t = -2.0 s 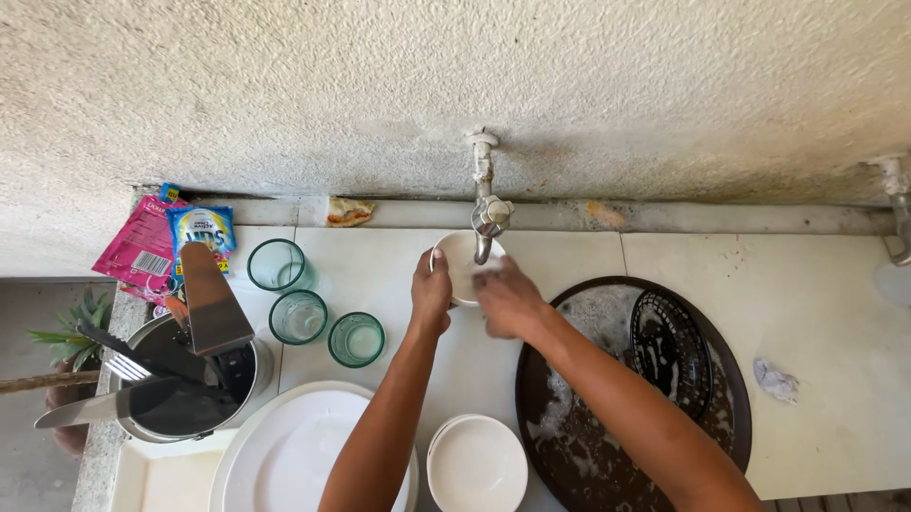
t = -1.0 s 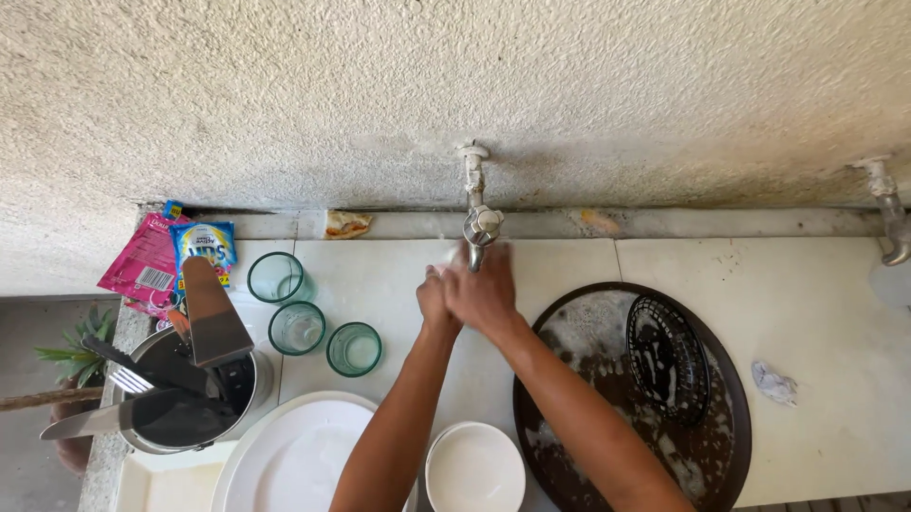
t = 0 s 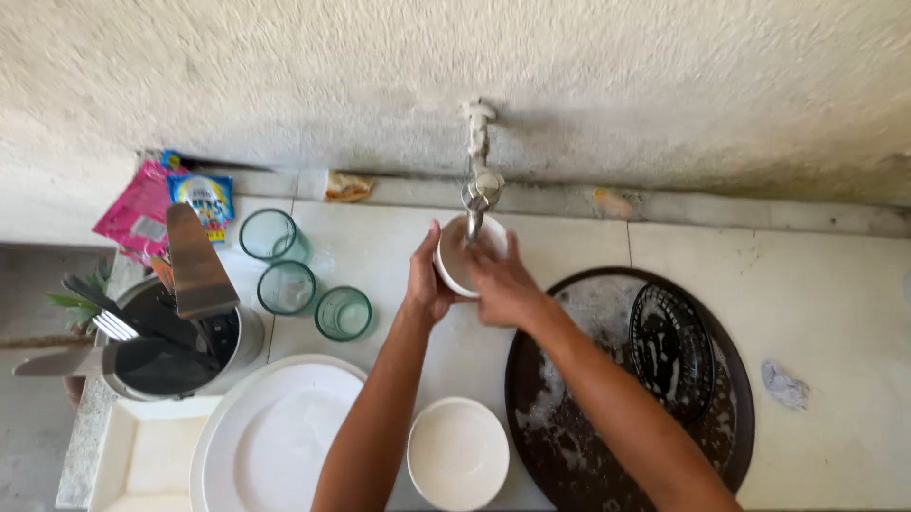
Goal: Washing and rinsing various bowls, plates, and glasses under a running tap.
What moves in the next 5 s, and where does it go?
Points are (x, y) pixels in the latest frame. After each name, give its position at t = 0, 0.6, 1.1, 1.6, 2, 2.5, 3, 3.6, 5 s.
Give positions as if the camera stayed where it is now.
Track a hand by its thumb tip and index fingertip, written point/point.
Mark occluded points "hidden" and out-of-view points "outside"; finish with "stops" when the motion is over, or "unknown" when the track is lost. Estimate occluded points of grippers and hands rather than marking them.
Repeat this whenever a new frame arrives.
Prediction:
small white bowl: (471, 255) (470, 255) (466, 255) (465, 259) (470, 256) (502, 267) (478, 251) (464, 265) (485, 255)
left hand: (430, 221)/(469, 229) (427, 232)/(465, 235) (426, 235)/(460, 235) (425, 234)/(461, 235) (426, 233)/(467, 235) (474, 223)/(495, 231) (447, 222)/(470, 227) (435, 231)/(459, 242) (446, 236)/(465, 240)
right hand: (487, 300)/(462, 249) (480, 303)/(456, 265) (497, 306)/(477, 253) (503, 311)/(485, 279) (481, 308)/(444, 269) (533, 232)/(516, 238) (486, 314)/(476, 276) (514, 306)/(486, 265) (485, 298)/(464, 248)

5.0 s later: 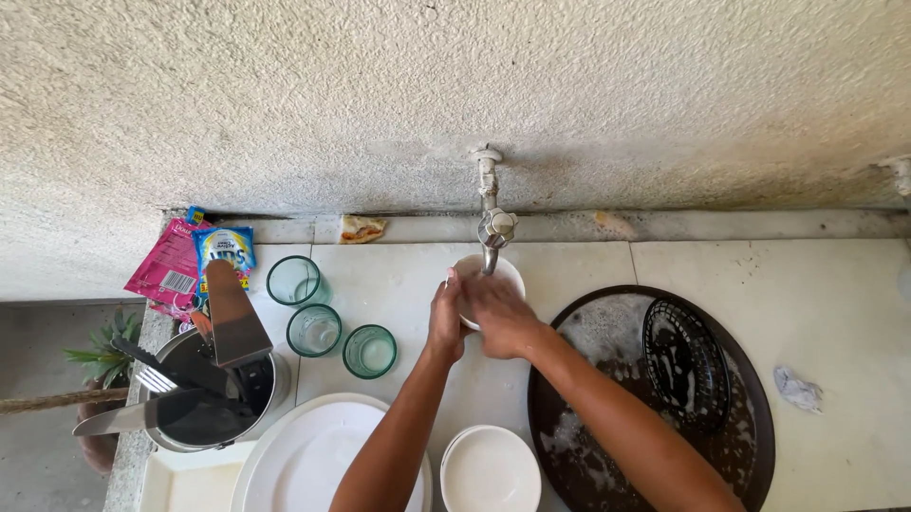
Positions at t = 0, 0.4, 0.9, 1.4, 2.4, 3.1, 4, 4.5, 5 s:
small white bowl: (487, 290) (482, 293) (498, 315) (363, 274) (362, 292) (362, 292) hidden hidden hidden
stack of white bowls: (490, 471) (490, 471) (490, 471) (490, 471) (489, 430) (372, 256) (363, 266) stops
left hand: (447, 273)/(465, 276) (449, 275)/(474, 278) (474, 271)/(488, 276) (467, 342)/(472, 346) (476, 401)/(482, 376) (353, 241)/(344, 218) (478, 279)/(465, 249) (488, 266)/(466, 241) (386, 396)/(391, 383)
right hand: (489, 331)/(465, 284) (496, 334)/(471, 314) (519, 285)/(505, 286) (398, 304)/(391, 298) (509, 429)/(510, 399) (394, 261)/(392, 253) (494, 240)/(475, 254) (500, 263)/(471, 254) (395, 421)/(400, 410)

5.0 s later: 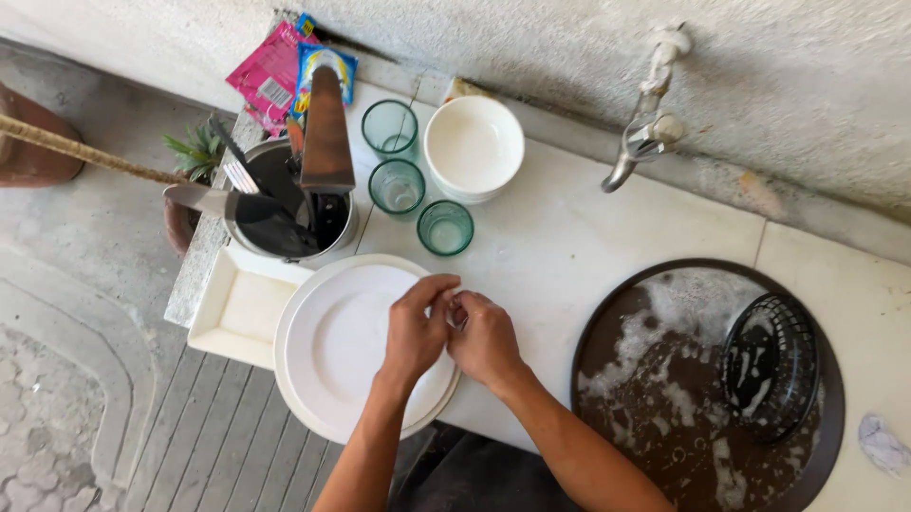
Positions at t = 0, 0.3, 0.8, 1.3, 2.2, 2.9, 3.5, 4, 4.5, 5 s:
small white plate: (366, 346) (391, 338) (470, 341) (528, 335) (592, 208) (569, 194) (584, 198) (561, 188) (615, 216) (568, 213)
left hand: (448, 292)/(456, 280) (416, 294)/(420, 283) (418, 297)/(418, 282) (482, 302)/(470, 264) (528, 196)/(526, 177) (510, 179)/(497, 155) (531, 180)/(534, 166) (512, 180)/(505, 157) (603, 215)/(598, 177) (532, 187)/(535, 175)
right hand: (446, 319)/(454, 312) (443, 321)/(468, 310) (537, 326)/(546, 320) (594, 326)/(601, 321) (554, 195)/(567, 160) (623, 197)/(632, 194) (586, 209)/(614, 188) (598, 189)/(616, 164) (688, 217)/(684, 224) (597, 221)/(618, 213)

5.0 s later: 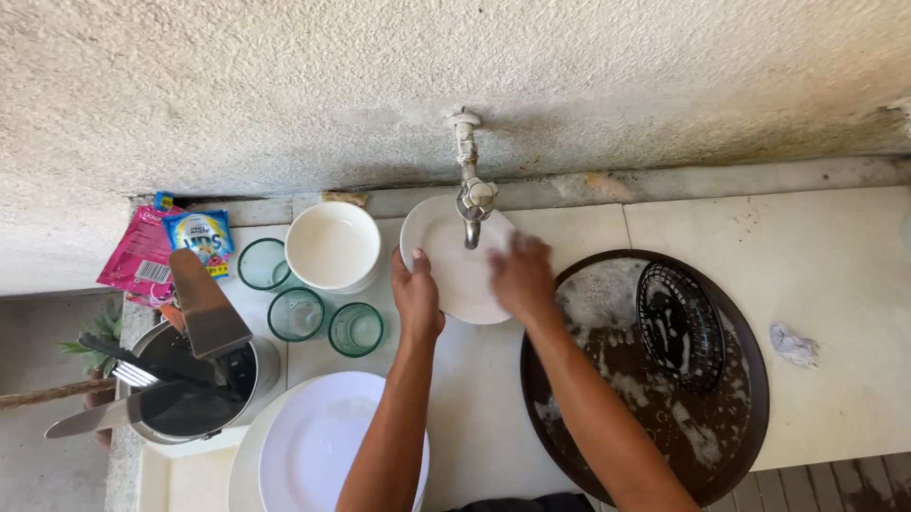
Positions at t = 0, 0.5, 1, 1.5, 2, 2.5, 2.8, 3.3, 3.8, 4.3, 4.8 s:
small white plate: (461, 260) (474, 267) (535, 285) (488, 243) (444, 241) (474, 244) (488, 256) (507, 272) (488, 270) (478, 254) (489, 266)
left hand: (421, 249)/(422, 236) (415, 264)/(400, 250) (462, 219)/(484, 230) (434, 243)/(437, 223) (401, 247)/(394, 228) (414, 250)/(407, 236) (452, 259)/(438, 233) (454, 249)/(447, 247) (427, 250)/(442, 247) (416, 250)/(430, 244) (427, 256)/(439, 244)
right hand: (494, 253)/(509, 238) (512, 224)/(520, 227) (578, 320)/(582, 306) (504, 333)/(515, 281) (433, 257)/(444, 215) (521, 219)/(531, 214) (540, 222)/(535, 218) (552, 235)/(551, 225) (443, 250)/(456, 222) (452, 294)/(443, 257) (449, 284)/(439, 246)

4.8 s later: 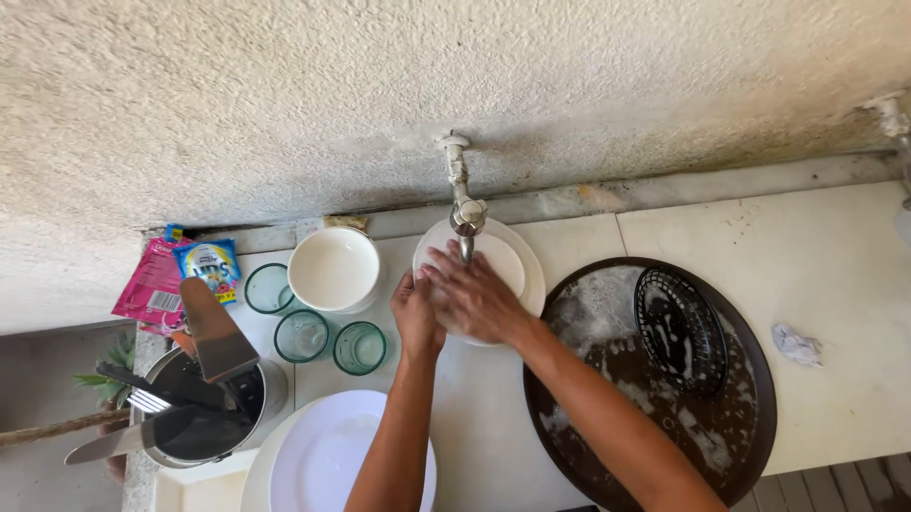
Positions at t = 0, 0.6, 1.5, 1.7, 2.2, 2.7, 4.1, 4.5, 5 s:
small white plate: (480, 279) (465, 266) (513, 307) (509, 313) (478, 334) (483, 279) (455, 323) (465, 325) (456, 344)
round brown tray with black basket: (651, 385) (651, 385) (651, 385) (651, 385) (651, 385) (651, 385) (678, 364) (736, 337) (777, 343)
left hand: (419, 272)/(429, 259) (411, 268)/(419, 259) (454, 242)/(487, 253) (444, 252)/(489, 255) (428, 312)/(437, 291) (420, 278)/(434, 258) (406, 331)/(401, 308) (412, 341)/(407, 317) (403, 361)/(401, 333)
right hand: (441, 299)/(429, 261) (498, 250)/(518, 219) (534, 368)/(535, 339) (518, 380)/(514, 347) (465, 406)/(457, 353) (438, 256)/(447, 218) (535, 342)/(542, 318) (593, 317)/(593, 298) (514, 236)/(490, 250)

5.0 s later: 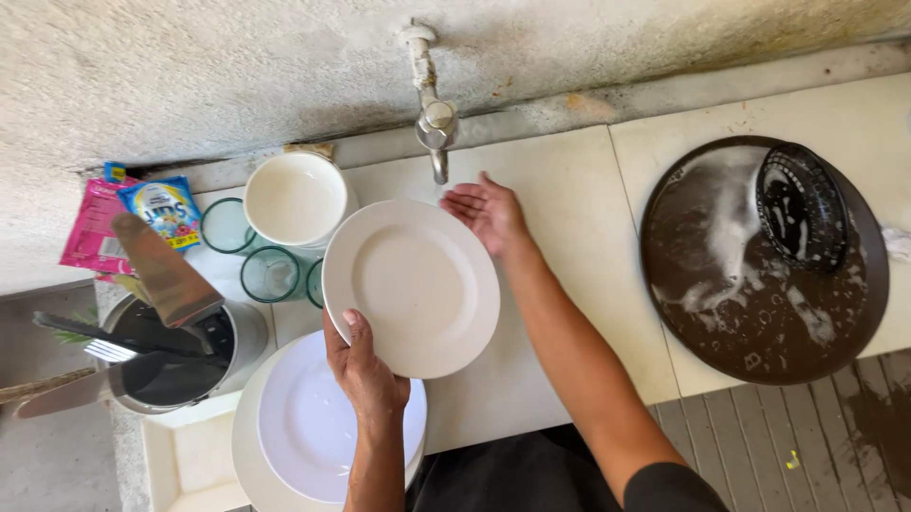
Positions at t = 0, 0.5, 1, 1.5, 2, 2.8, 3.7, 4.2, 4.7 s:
small white plate: (411, 289) (422, 274) (517, 312) (494, 325) (428, 299) (441, 267) (438, 241) (503, 295) (567, 345)
left hand: (350, 308)/(350, 280) (352, 276)/(357, 248) (453, 290)/(464, 272) (432, 315)/(437, 291) (367, 318)/(360, 291) (373, 270)/(379, 249) (382, 242)/(385, 232) (446, 269)/(435, 252) (513, 326)/(502, 293)
right hand: (484, 172)/(458, 189) (488, 177)/(472, 186) (641, 340)/(646, 330) (579, 277)/(636, 282) (503, 193)/(496, 204) (469, 224)/(488, 202) (467, 190)/(483, 172) (550, 257)/(554, 263) (621, 334)/(632, 319)

